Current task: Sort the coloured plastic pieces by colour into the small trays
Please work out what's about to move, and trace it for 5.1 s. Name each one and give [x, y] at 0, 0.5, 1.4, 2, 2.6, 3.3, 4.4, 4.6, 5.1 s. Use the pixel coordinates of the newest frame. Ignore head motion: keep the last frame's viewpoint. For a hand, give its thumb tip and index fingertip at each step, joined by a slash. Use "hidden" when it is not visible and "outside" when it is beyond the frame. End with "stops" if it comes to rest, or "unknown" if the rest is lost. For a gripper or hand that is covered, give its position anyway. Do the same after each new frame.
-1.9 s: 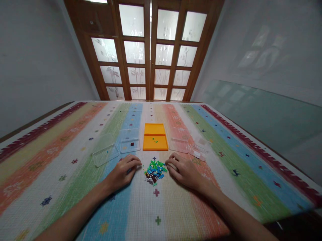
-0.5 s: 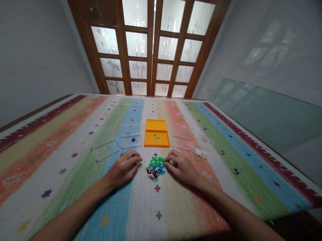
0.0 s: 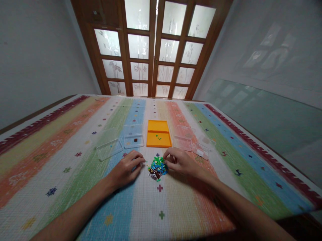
left hand: [142, 164]/[146, 164] [142, 165]/[147, 165] [143, 165]/[147, 167] [143, 165]/[147, 167] [142, 165]/[147, 167] [142, 165]/[146, 167] [141, 160]/[145, 157] stops
right hand: [167, 162]/[164, 162] [162, 160]/[159, 162] [168, 164]/[162, 169] [170, 163]/[167, 169] [167, 164]/[166, 170] [184, 143]/[184, 146] [157, 164]/[153, 163] [150, 167]/[147, 167] [148, 166]/[146, 168]

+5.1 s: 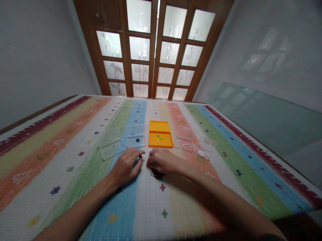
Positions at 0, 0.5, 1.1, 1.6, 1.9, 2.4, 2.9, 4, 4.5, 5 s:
light blue plastic pieces: hidden hidden hidden hidden hidden hidden hidden [157, 166] [136, 146] [116, 142]
left hand: [141, 158]/[147, 155] [141, 158]/[148, 155] [141, 158]/[146, 156] [143, 161]/[147, 160] [144, 161]/[147, 161] [145, 163]/[148, 162] [148, 167]/[153, 166] [155, 168]/[158, 170] [136, 147]/[135, 146] [119, 143]/[115, 142]
right hand: [151, 165]/[148, 168] [150, 163]/[150, 165] [150, 165]/[149, 166] [204, 146]/[201, 147] [206, 149]/[202, 149] [205, 146]/[200, 147] [178, 159]/[175, 161] stops

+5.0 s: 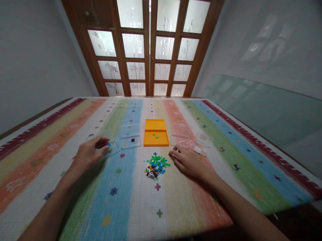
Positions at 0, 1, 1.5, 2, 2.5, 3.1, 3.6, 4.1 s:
small brown plastic piece: hidden hidden hidden hidden hidden hidden [149, 173] [128, 141]
left hand: [112, 145]/[109, 143] [107, 146]/[111, 146] [114, 142]/[115, 140] [149, 179]/[150, 174] [150, 178]/[147, 175] [147, 174]/[151, 176] [148, 172]/[149, 176] [128, 142]/[128, 144]

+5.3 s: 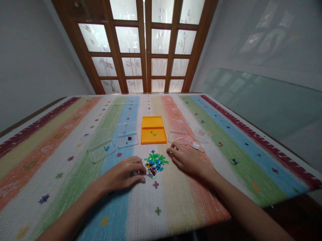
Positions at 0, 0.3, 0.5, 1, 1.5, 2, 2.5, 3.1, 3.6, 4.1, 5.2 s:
dark brown plastic pieces: hidden hidden [151, 172] [151, 174] [150, 171] [149, 171] [149, 171] [127, 140] [128, 138] [127, 142] [127, 142]
left hand: [146, 178]/[147, 177] [148, 179]/[149, 176] [151, 178]/[153, 176] [150, 177]/[153, 179] [149, 173]/[151, 174] [149, 171]/[148, 176] [148, 171]/[148, 178] [128, 140]/[127, 143] [128, 136]/[129, 140] [126, 137]/[130, 139] [139, 160]/[141, 161]
right hand: [171, 154]/[170, 157] [171, 154]/[170, 157] [172, 154]/[170, 157] [172, 155]/[171, 157] [171, 154]/[171, 157] [171, 155]/[170, 157] [171, 154]/[169, 157] [171, 154]/[170, 157] [171, 154]/[170, 158] [172, 155]/[170, 157] [162, 158]/[155, 156]

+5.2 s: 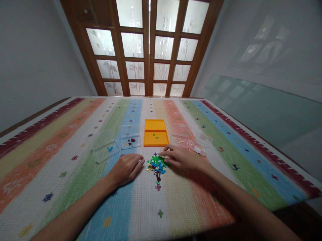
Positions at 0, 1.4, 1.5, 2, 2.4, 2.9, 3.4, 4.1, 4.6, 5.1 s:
green plastic pieces: [164, 161] [161, 157] [161, 157] [162, 156] [163, 154] [164, 151] [160, 139] stops
right hand: [164, 160]/[157, 158] [161, 157]/[160, 158] [161, 157]/[160, 157] [165, 156]/[163, 158] [169, 160]/[163, 159] [168, 155]/[164, 154] [162, 140]/[161, 140] [164, 140]/[160, 141] [166, 142]/[163, 144] [163, 168]/[161, 170]

